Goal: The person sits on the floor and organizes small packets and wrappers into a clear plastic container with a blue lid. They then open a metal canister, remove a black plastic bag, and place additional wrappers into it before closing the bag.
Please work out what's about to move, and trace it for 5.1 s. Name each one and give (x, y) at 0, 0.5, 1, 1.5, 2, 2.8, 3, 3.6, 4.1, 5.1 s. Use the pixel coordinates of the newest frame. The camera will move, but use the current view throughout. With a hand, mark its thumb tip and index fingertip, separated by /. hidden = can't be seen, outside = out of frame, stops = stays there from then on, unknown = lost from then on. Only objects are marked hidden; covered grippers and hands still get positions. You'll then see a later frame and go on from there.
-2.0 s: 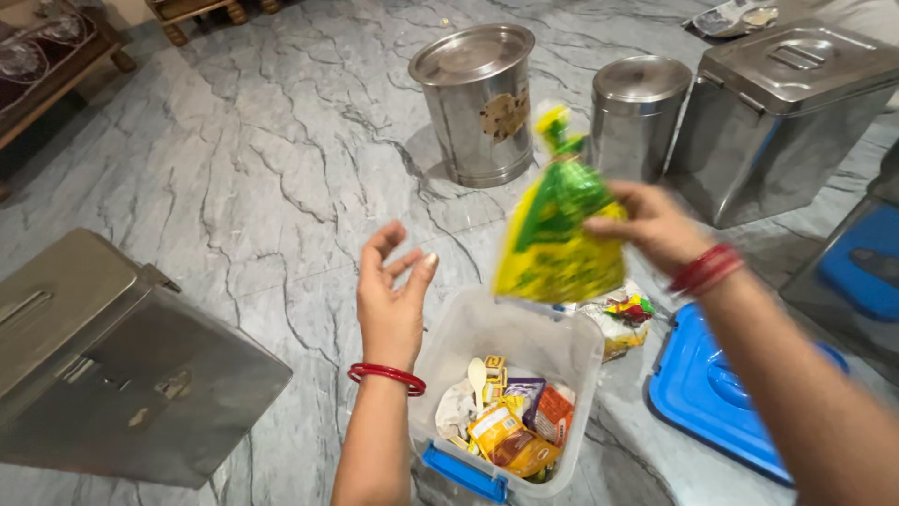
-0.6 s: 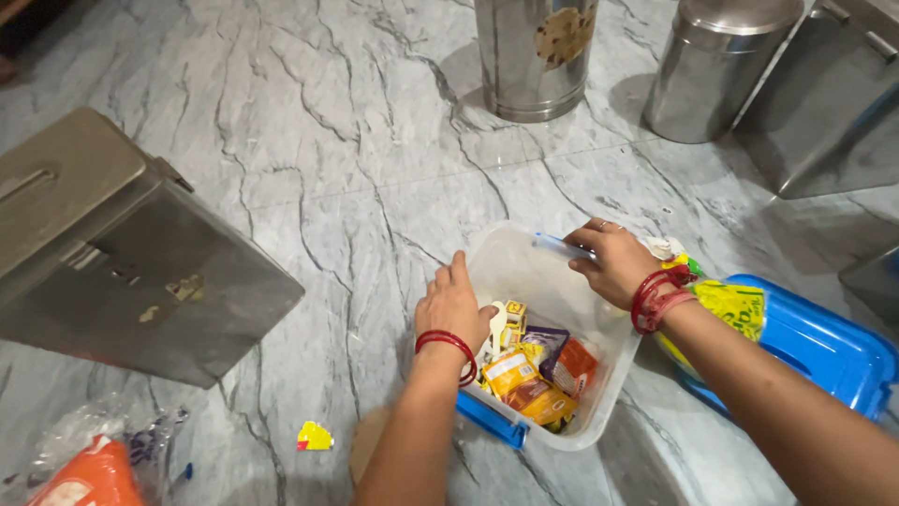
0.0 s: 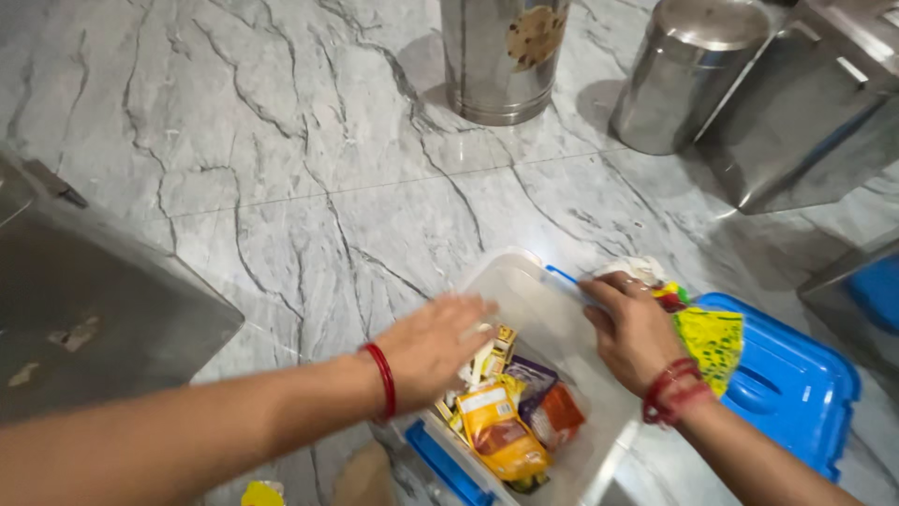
clear plastic container with blue clips: (523, 387) (513, 373) (529, 373) (532, 367) (535, 367) (546, 372) (551, 374) (548, 374) (546, 382) (544, 387)
orange and brown sachet: (500, 433) (500, 433) (500, 433) (500, 433) (500, 433) (500, 433) (500, 433) (505, 452) (580, 368) (564, 354)
torn yellow and white carton: hidden hidden hidden (534, 355) (530, 351) (610, 237) (302, 286) (188, 450) stops
small yellow box: (501, 344) hidden hidden hidden hidden (523, 368) (516, 366) (493, 360) (495, 367) (507, 416)
left hand: (458, 385)/(484, 332) (473, 353)/(489, 322) (470, 339)/(484, 306) (477, 346)/(483, 309) (487, 380)/(484, 333) (472, 367)/(468, 347) (479, 366)/(479, 342) (471, 357)/(468, 336) (470, 364)/(465, 340) outside
right hand: (586, 312)/(580, 288) (572, 322)/(564, 291) (540, 408)/(545, 398) (544, 364)/(537, 356) (547, 345)/(532, 350) (654, 237)/(640, 239) (389, 330)/(374, 280) (515, 436)/(484, 415) (585, 370)/(577, 361) (571, 374)/(569, 361)

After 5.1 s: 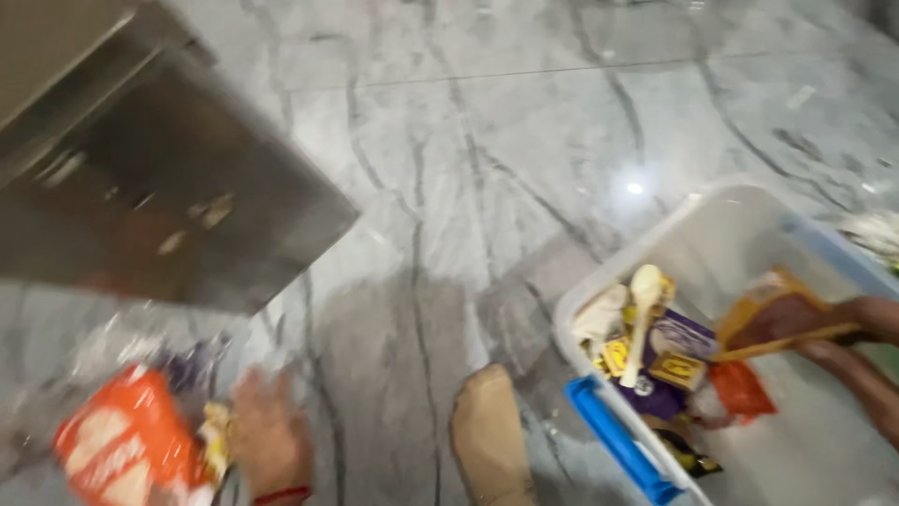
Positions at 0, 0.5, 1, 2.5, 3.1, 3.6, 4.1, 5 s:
orange and brown sachet: (780, 318) hidden hidden (428, 377) (443, 408) (610, 346) outside (882, 312)
torn yellow and white carton: (216, 439) (216, 439) (53, 415) outside outside hidden hidden hidden
large orange poha packet: (129, 443) (129, 443) outside outside outside outside stops
yellow and red foil wrapper: hidden outside outside outside (143, 396) stops
left hand: (301, 412)/(280, 371) (288, 418)/(270, 379) (169, 402)/(173, 370) (138, 488)/outside outside unknown

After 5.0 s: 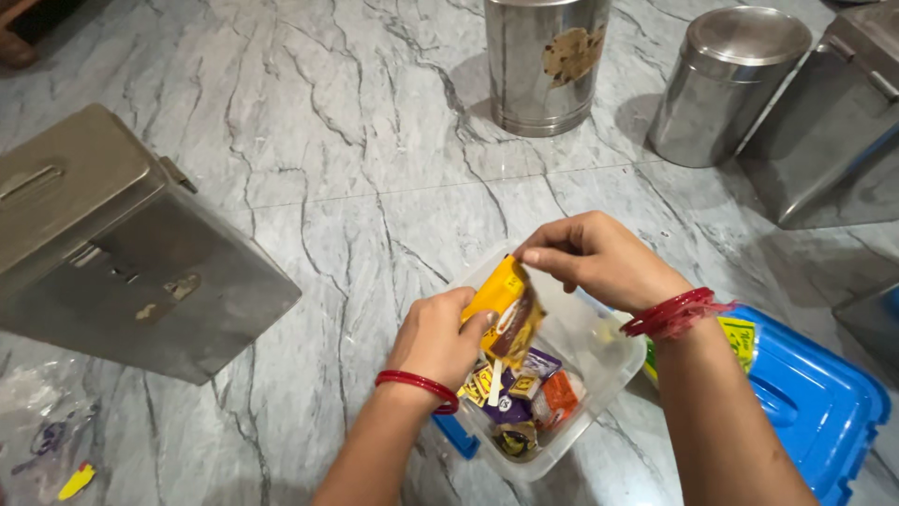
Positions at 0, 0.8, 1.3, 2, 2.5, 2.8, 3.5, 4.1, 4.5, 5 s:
clear plastic container with blue clips: (541, 365) (541, 365) (541, 365) (541, 365) (541, 365) (541, 365) (516, 344) (519, 350) (527, 346) (527, 346)
orange and brown sachet: (506, 309) hidden hidden hidden (533, 380) stops
small white pouch: (448, 336) (448, 336) (448, 336) (448, 336) (448, 336) (448, 336) (448, 336) (462, 301) (504, 288) (489, 289)
small crumpled silvery wrapper: hidden outside outside (887, 313) (82, 382) hidden hidden hidden hidden hidden
left hand: (489, 314)/(476, 309) (586, 325)/(587, 303) (698, 335)/(706, 318) (692, 337)/(753, 229) (81, 415)/(91, 353) outside (418, 343)/(421, 311) (434, 315)/(431, 288) (488, 313)/(471, 281) (481, 308)/(471, 290)
right hand: (525, 258)/(517, 265) outside/(892, 220) outside (855, 327)/(806, 270) (282, 360)/(272, 305) (352, 331)/(345, 298) (517, 336)/(511, 337) (471, 281)/(472, 294) (494, 201)/(488, 267) (490, 283)/(475, 270)

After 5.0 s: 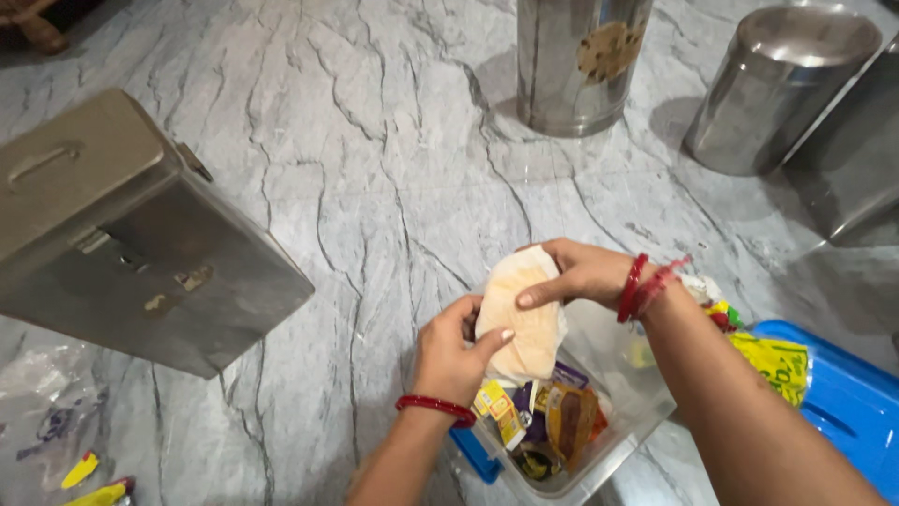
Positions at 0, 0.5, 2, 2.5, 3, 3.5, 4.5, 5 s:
orange and brown sachet: (570, 420) (570, 420) (512, 387) (527, 368) (507, 406) (508, 391) stops
small white pouch: (521, 313) (502, 319) (503, 334) (512, 342) (503, 323) stops
small black and yellow packet: (535, 461) (535, 461) (535, 461) (548, 468) (536, 370) (504, 344) (514, 349) (519, 354)
left hand: (508, 333)/(497, 311) (484, 339)/(480, 318) (482, 359)/(490, 342) (491, 361)/(496, 346) (500, 332)/(494, 315) (490, 344)/(484, 327) (489, 344)/(490, 326) (488, 338)/(492, 326)
right hand: (521, 305)/(503, 287) (529, 294)/(543, 296) (544, 365)/(538, 369) (560, 439)/(556, 448) (547, 368)/(538, 381) (510, 337)/(508, 341) (572, 402)/(570, 399) (578, 461)/(580, 454)

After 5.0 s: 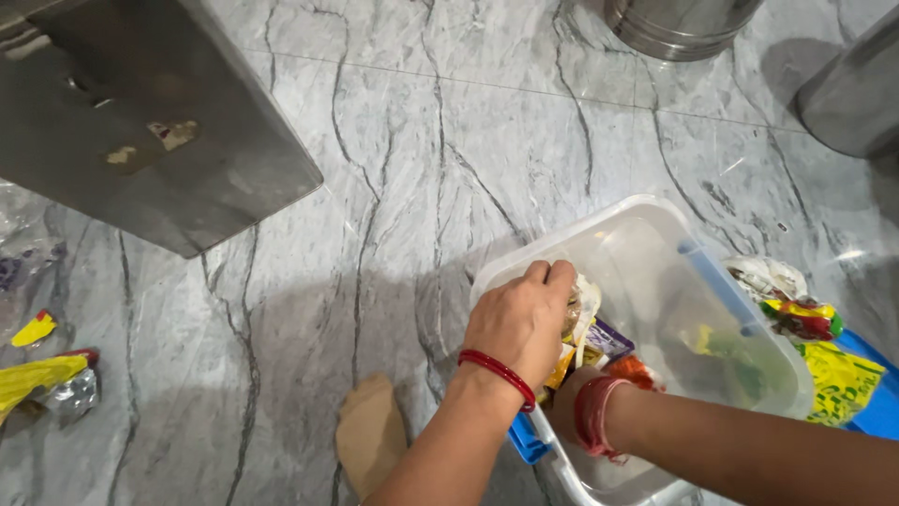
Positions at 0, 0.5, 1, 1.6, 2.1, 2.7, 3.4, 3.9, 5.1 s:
white printed snack bag: (780, 297) (780, 297) (780, 297) (780, 297) (773, 294) (794, 308) (832, 304) (876, 319) outside
small white pouch: (584, 301) (574, 287) (583, 294) (595, 299) (655, 356) (578, 321) (537, 301) hidden outside
small black and yellow packet: (572, 319) (566, 323) (572, 322) (547, 394) stops
left hand: (549, 299)/(556, 285) (538, 302)/(546, 283) (550, 304)/(558, 287) (595, 334)/(578, 318) (640, 344)/(641, 316) (684, 365)/(649, 358) (587, 318)/(597, 304) (571, 316)/(584, 308) (593, 434)/(629, 399)
right hand: (601, 441)/(603, 433) (671, 371)/(657, 362) (651, 383)/(639, 385) (757, 135)/(765, 189) (752, 322)/(773, 286) (782, 297)/(798, 283) (751, 325)/(749, 288) (796, 310)/(802, 286) (732, 202)/(720, 204)

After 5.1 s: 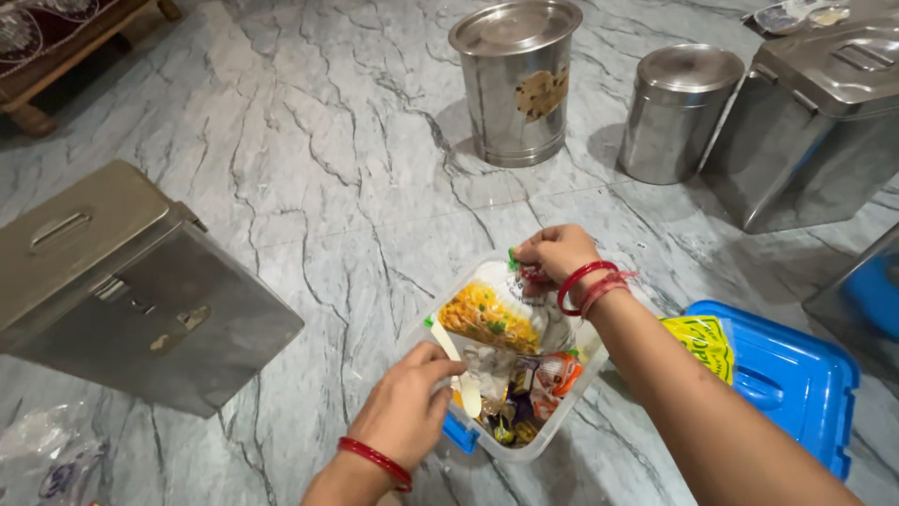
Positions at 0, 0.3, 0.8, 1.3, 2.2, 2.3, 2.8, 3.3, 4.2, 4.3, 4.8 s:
yellow and green tied bag: (700, 346) (700, 346) (700, 346) (700, 346) (657, 225) (623, 205) (507, 366) (490, 396) (487, 400) (487, 400) (499, 410)
white printed snack bag: (503, 309) (487, 352) (473, 355) (473, 347) stops
cream plastic spoon: (458, 368) (454, 371) (460, 360) (468, 365) (506, 405) (506, 405) hidden hidden hidden hidden hidden
left hand: (445, 389)/(463, 366) (451, 401)/(462, 373) (460, 409)/(467, 393) (478, 413)/(477, 388) (483, 415)/(480, 388) (483, 413)/(483, 385) (449, 355)/(423, 316) (457, 365)/(432, 320) (451, 368)/(436, 341) (448, 369)/(436, 347) (479, 396)/(454, 376)
right hand: (521, 250)/(521, 254) (505, 299)/(513, 293) (495, 302)/(504, 285) (649, 326)/(635, 306) (670, 199)/(683, 175) (643, 173)/(653, 150) (479, 327)/(475, 304) (464, 362)/(450, 333) (523, 416)/(491, 363) (515, 413)/(490, 364) (506, 391)/(490, 363)

